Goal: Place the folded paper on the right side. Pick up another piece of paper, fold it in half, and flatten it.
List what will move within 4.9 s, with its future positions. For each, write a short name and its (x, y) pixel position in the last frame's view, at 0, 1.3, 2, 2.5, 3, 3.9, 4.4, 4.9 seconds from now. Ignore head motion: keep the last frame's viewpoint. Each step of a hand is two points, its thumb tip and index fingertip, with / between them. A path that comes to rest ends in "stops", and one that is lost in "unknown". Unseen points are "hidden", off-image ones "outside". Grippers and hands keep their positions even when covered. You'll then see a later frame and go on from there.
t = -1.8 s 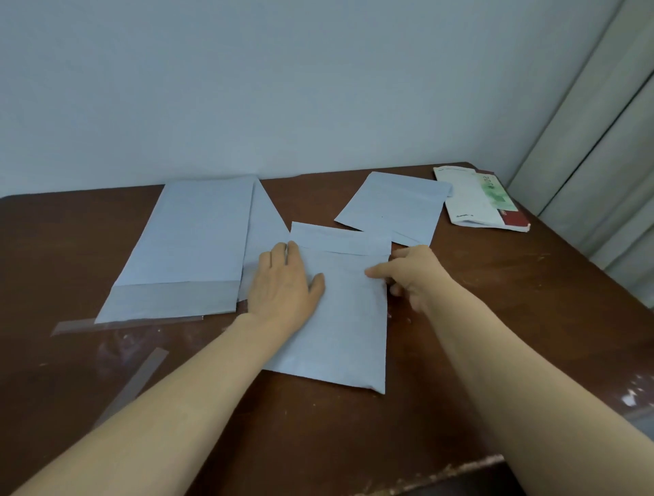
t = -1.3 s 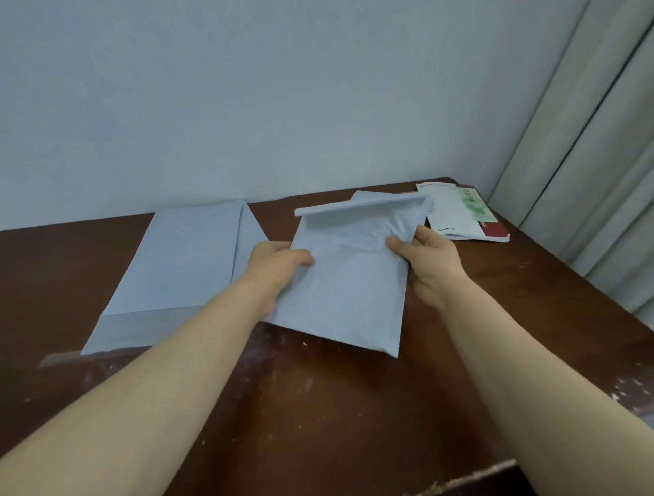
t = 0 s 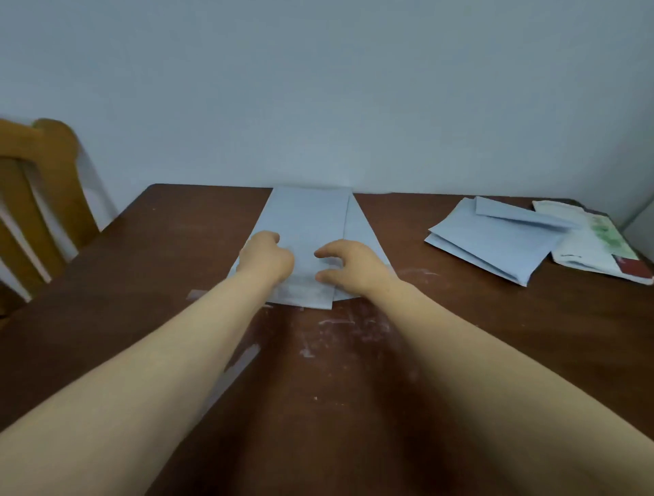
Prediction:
pale blue paper envelope: (301, 240) (376, 269) (419, 292) (422, 282) (408, 300) (397, 303) (407, 315) (445, 350)
left hand: (277, 256)/(271, 230) (371, 302)/(373, 259) (400, 300)/(386, 318) (375, 282)/(366, 305) (353, 302)/(353, 316) (368, 305)/(342, 277) (368, 295)/(362, 249) (419, 347)/(398, 361)
right hand: (317, 274)/(315, 250) (446, 271)/(439, 277) (485, 338)/(479, 294) (474, 271)/(470, 287) (450, 292)/(468, 278) (448, 288)/(440, 284) (442, 303)/(434, 303) (474, 322)/(492, 312)

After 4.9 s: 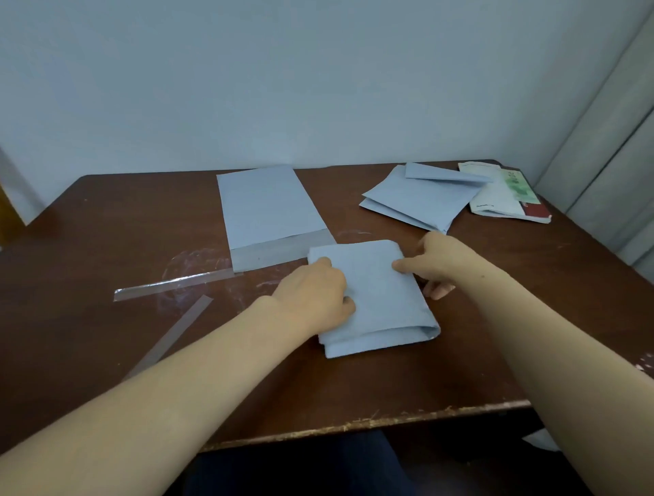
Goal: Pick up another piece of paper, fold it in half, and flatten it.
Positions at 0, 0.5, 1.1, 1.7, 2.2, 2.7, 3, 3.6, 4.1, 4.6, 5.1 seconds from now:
pale blue paper envelope: (370, 292) (384, 298) stops
left hand: (345, 292)/(326, 306) (360, 267)/(354, 240) (369, 275)/(357, 246) (372, 280)/(362, 249) (371, 278)/(358, 253) (386, 272)/(377, 246) (383, 272)/(375, 246) (372, 275)/(351, 246) (380, 279)/(366, 246) (382, 273)/(371, 245) (368, 271)/(346, 243)
right hand: (397, 267)/(415, 258) (404, 243)/(385, 233) (427, 257)/(416, 250) (421, 228)/(403, 217) (398, 274)/(401, 253) (392, 269)/(389, 251) (392, 272)/(389, 249) (406, 271)/(419, 252) (398, 286)/(409, 256) (396, 273)/(399, 251) (410, 266)/(419, 247)

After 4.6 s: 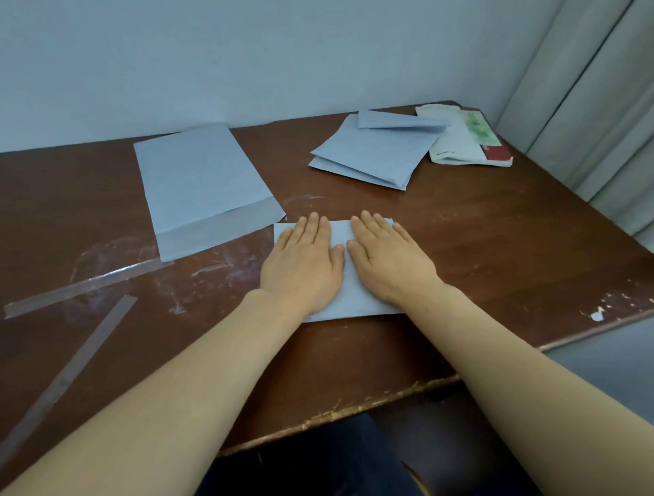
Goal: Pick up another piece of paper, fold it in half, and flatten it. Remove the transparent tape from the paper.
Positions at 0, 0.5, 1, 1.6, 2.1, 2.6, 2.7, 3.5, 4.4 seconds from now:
pale blue paper envelope: (346, 270) (345, 269) (336, 269) (331, 267) (335, 283) (330, 282) (331, 281) (341, 285) (339, 285)
transparent tape strip: hidden hidden hidden hidden (327, 270) (361, 249) (353, 245) (370, 231) (360, 222)
left hand: (336, 242)/(322, 211) (319, 242)/(292, 212) (321, 317)/(332, 257) (319, 298)/(326, 285) (300, 250)/(301, 241) (344, 225)/(340, 186) (346, 214)/(346, 185) (368, 229)/(361, 221) (349, 205)/(354, 209)
right hand: (352, 240)/(354, 214) (366, 230)/(376, 207) (385, 316)/(348, 268) (376, 295)/(372, 291) (387, 253)/(386, 246) (379, 246)/(380, 232) (377, 248)/(379, 229) (373, 238)/(374, 226) (363, 225)/(363, 218)

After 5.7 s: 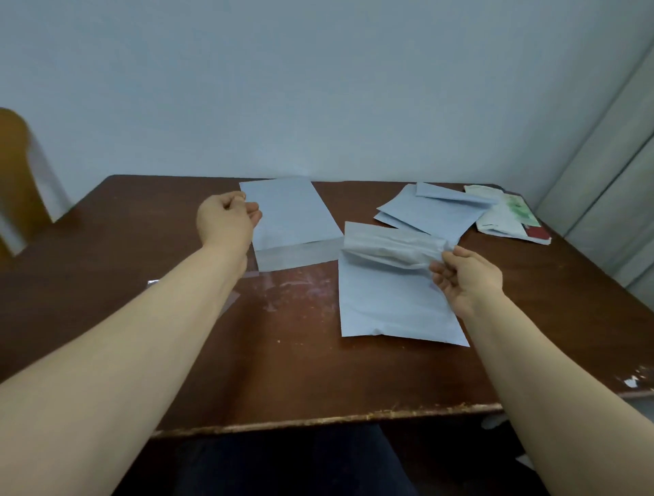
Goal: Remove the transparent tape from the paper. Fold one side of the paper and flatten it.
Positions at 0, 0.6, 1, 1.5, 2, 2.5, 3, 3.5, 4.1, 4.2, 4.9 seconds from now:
pale blue paper envelope: (393, 281) (389, 282) (391, 283) (395, 292) (399, 293) (406, 280) (409, 280) (395, 296) (383, 301) stops
transparent tape strip: (249, 210) (247, 255) (199, 289) stops
left hand: (236, 200)/(245, 195) (249, 248)/(245, 242) (249, 228)/(246, 228) (349, 226)/(339, 259) (365, 250)/(363, 241) (348, 233)/(374, 220) (371, 220)/(370, 215) (366, 210)/(366, 214) (360, 215)/(359, 213) (359, 215)/(356, 213) (348, 221)/(353, 213)
right hand: (440, 257)/(446, 248) (431, 263)/(436, 262) (432, 261)/(438, 262) (444, 273)/(447, 263) (450, 269)/(456, 252) (481, 240)/(470, 224) (473, 226)/(475, 223) (456, 218)/(467, 214) (430, 237)/(433, 230) (431, 229)/(433, 226) (424, 237)/(425, 231)

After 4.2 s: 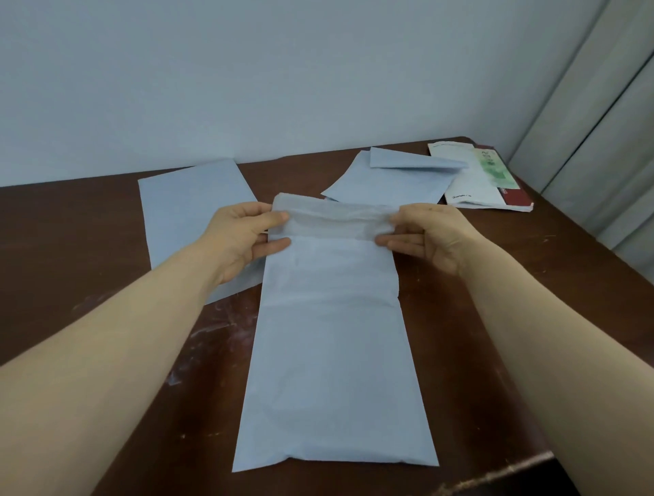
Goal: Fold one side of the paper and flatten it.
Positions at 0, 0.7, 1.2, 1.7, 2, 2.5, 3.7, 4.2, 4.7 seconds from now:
left hand: (289, 216)/(285, 214) (279, 222)/(284, 211) (278, 234)/(287, 226) (275, 240)/(283, 234) (266, 243)/(283, 237) (265, 245)/(284, 241) (321, 274)/(296, 235) (358, 278)/(330, 243) (403, 277)/(365, 239)
right hand: (386, 220)/(389, 216) (380, 230)/(381, 222) (377, 234)/(380, 224) (376, 239)/(380, 225) stops

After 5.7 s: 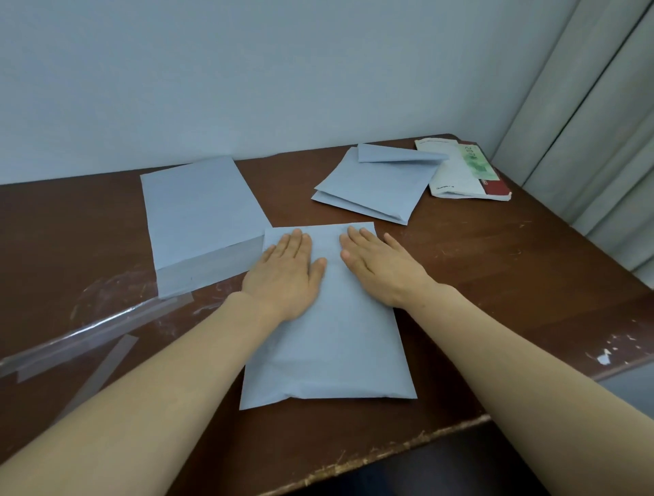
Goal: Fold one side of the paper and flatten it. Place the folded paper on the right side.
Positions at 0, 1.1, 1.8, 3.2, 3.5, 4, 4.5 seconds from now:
pale blue paper envelope: (327, 310) (329, 308) (328, 306) (375, 175) (389, 169) (389, 179) (389, 179)
left hand: (321, 256)/(308, 231) (302, 261)/(299, 234) (270, 234)/(271, 222) (323, 196)/(325, 196) (329, 173)/(332, 172) (212, 216)/(215, 200) (161, 293)/(117, 271)
right hand: (344, 250)/(342, 233) (327, 255)/(322, 241) (364, 219)/(357, 211) (403, 184)/(402, 184) (407, 184)/(414, 175) (277, 216)/(267, 199) (233, 257)/(234, 241)

